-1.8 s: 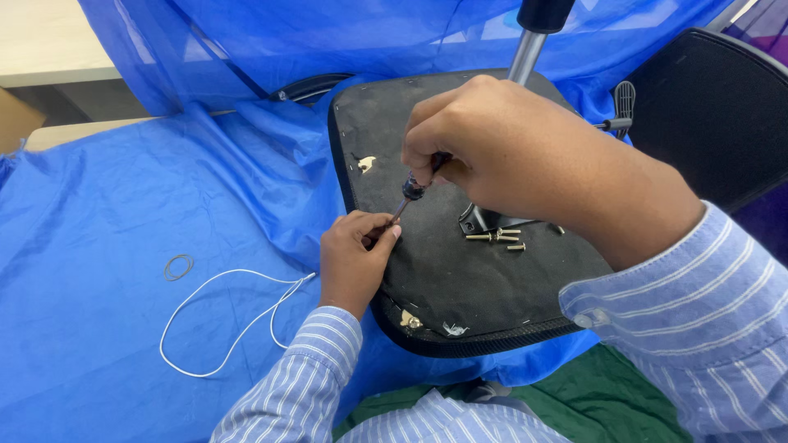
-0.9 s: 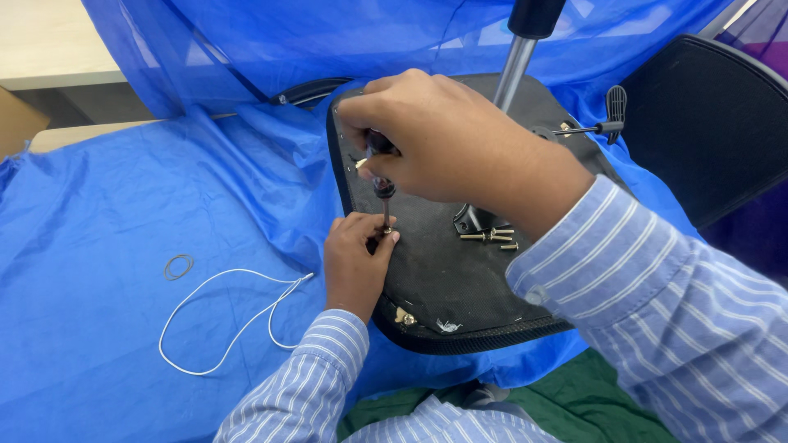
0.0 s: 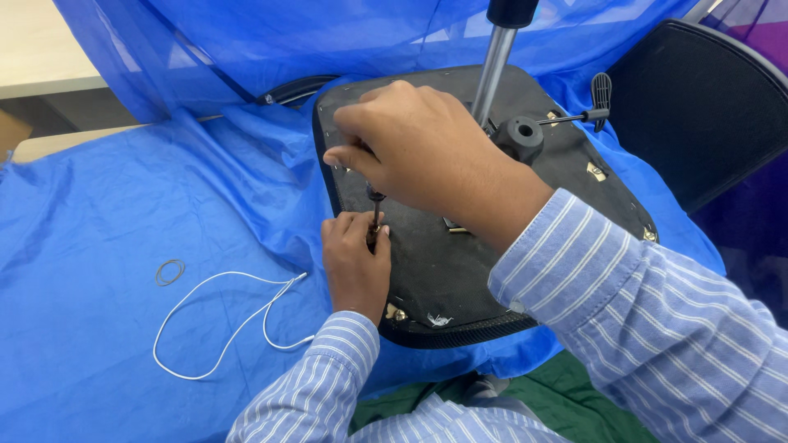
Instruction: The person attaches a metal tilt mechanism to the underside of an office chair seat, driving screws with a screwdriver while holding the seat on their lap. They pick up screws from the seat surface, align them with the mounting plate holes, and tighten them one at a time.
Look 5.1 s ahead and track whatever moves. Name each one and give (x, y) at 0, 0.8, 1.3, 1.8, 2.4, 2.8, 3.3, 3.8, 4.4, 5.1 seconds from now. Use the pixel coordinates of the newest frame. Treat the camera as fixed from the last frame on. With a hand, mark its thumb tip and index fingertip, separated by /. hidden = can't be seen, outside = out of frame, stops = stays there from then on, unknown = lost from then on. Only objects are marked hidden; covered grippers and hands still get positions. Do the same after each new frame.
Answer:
right hand: (339, 160)/(372, 150) (350, 138)/(395, 128) (362, 162)/(378, 113) (370, 182)/(392, 152) (363, 175)/(376, 122) (339, 165)/(362, 119) (366, 180)/(376, 155) (356, 156)/(387, 146) (363, 198)/(369, 165) (354, 198)/(370, 157)

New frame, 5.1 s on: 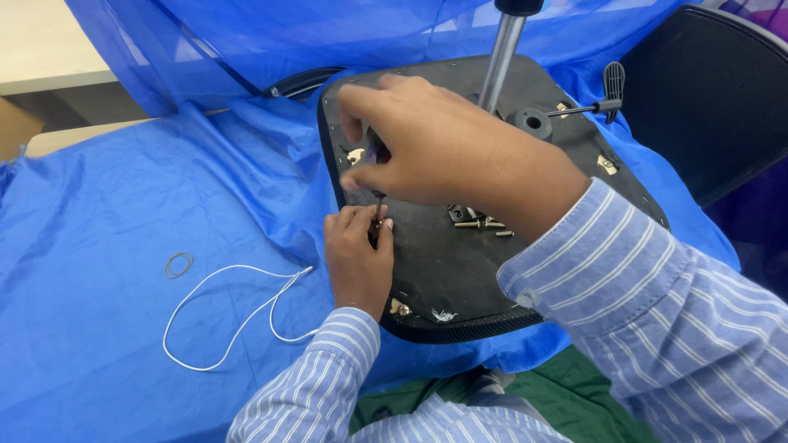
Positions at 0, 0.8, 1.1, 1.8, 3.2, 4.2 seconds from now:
right hand: (352, 190)/(367, 148) (367, 181)/(381, 152) (341, 166)/(354, 128) (346, 157)/(369, 125) (347, 157)/(373, 129) (351, 162)/(362, 122)

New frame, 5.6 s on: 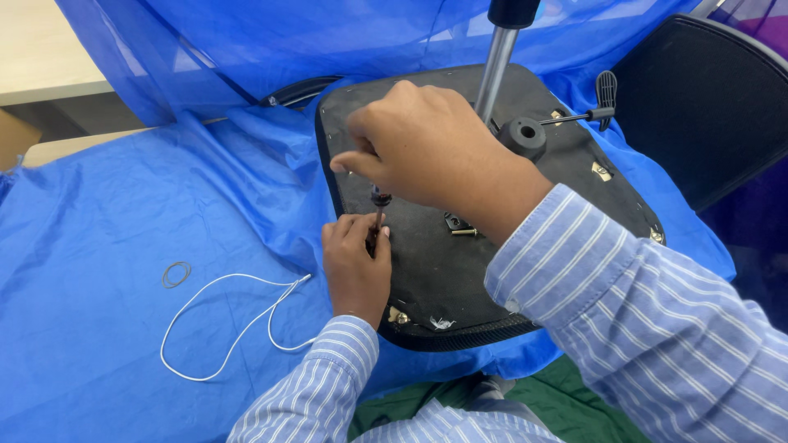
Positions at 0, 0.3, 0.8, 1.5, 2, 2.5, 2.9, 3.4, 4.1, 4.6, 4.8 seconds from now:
dark-handled screwdriver: (380, 194) (380, 198) (386, 188) (383, 194) (382, 187) (379, 189) (383, 191) (384, 193) (370, 166) (366, 155) (364, 157)
right hand: (349, 168)/(381, 147) (366, 196)/(374, 163) (351, 152)/(387, 144) (367, 185)/(383, 156) (332, 146)/(371, 127) (364, 183)/(376, 162) (359, 185)/(373, 157) (356, 158)/(384, 145) (353, 183)/(372, 155) (340, 167)/(363, 144) (344, 175)/(346, 140)

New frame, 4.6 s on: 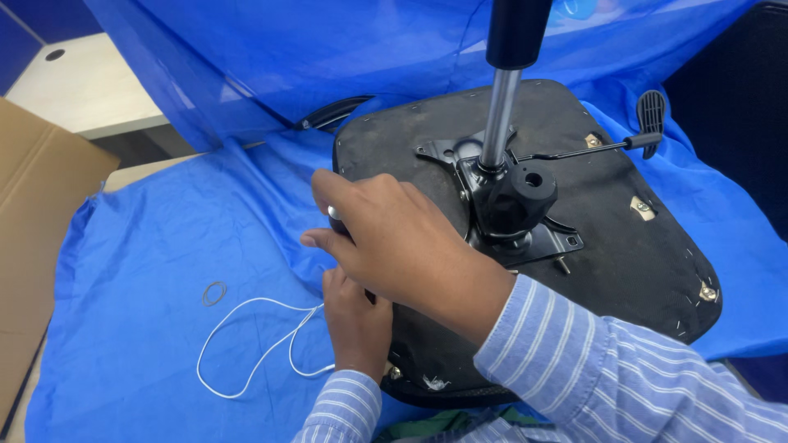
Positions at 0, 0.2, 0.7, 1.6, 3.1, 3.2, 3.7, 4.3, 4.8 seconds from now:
dark-handled screwdriver: (339, 225) (330, 233) (353, 212) (383, 208) (343, 221) (333, 217) (341, 221) (344, 235) (345, 246)
left hand: (387, 280)/(378, 261) (390, 278)/(377, 257) (391, 283)/(382, 280) (389, 283)/(383, 275) (386, 286)/(380, 281) (388, 283)/(381, 279) (385, 280)/(379, 279) (385, 285)/(379, 274) (385, 282)/(378, 283)
right hand: (311, 241)/(336, 213) (307, 255)/(311, 217) (299, 215)/(323, 218) (326, 205)/(348, 204) (296, 240)/(330, 193) (292, 237)/(315, 189) (303, 253)/(309, 201) (321, 253)/(325, 243) (334, 255)/(333, 250)

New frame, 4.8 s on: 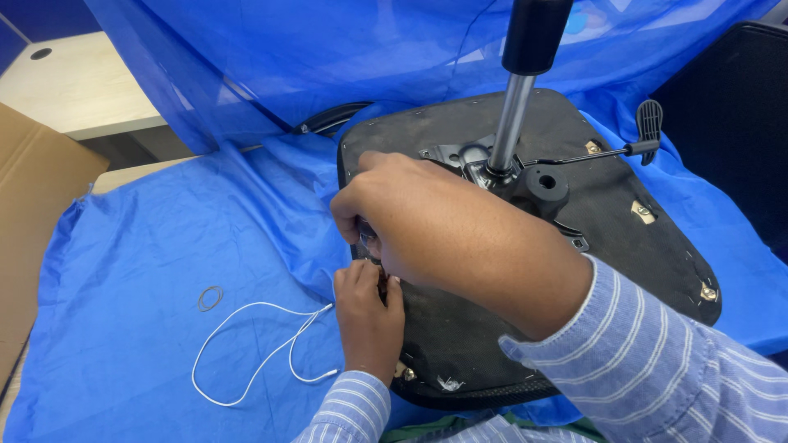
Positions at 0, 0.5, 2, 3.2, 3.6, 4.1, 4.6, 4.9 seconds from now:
dark-handled screwdriver: (368, 236) (362, 216) hidden hidden hidden hidden hidden hidden
right hand: (357, 244)/(356, 239) (357, 239)/(358, 222) (351, 234)/(391, 224) (347, 243)/(352, 214) (330, 244)/(356, 188) (342, 247)/(347, 188) (330, 249)/(342, 190) (328, 227)/(363, 212)

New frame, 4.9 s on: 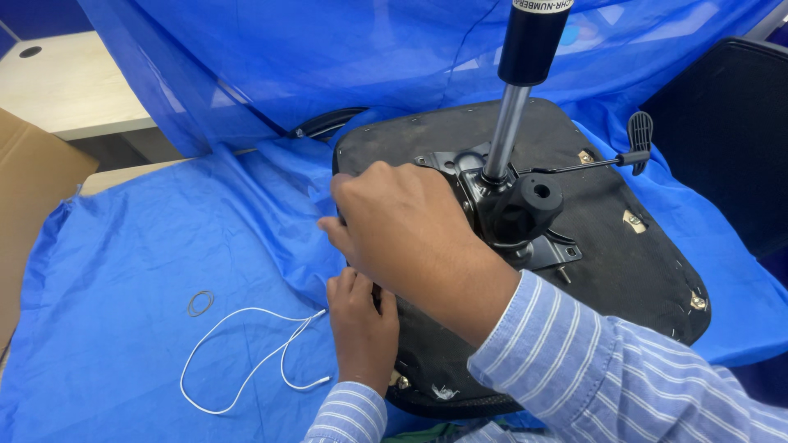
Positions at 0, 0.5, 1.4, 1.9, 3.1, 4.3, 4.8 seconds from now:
dark-handled screwdriver: hidden hidden hidden (351, 235) (344, 217) hidden (351, 229)
right hand: (328, 230)/(363, 216) (334, 231)/(375, 223) (365, 221)/(359, 207) (365, 241)/(356, 223) (334, 239)/(365, 215) (344, 253)/(340, 209) (340, 253)/(343, 210)

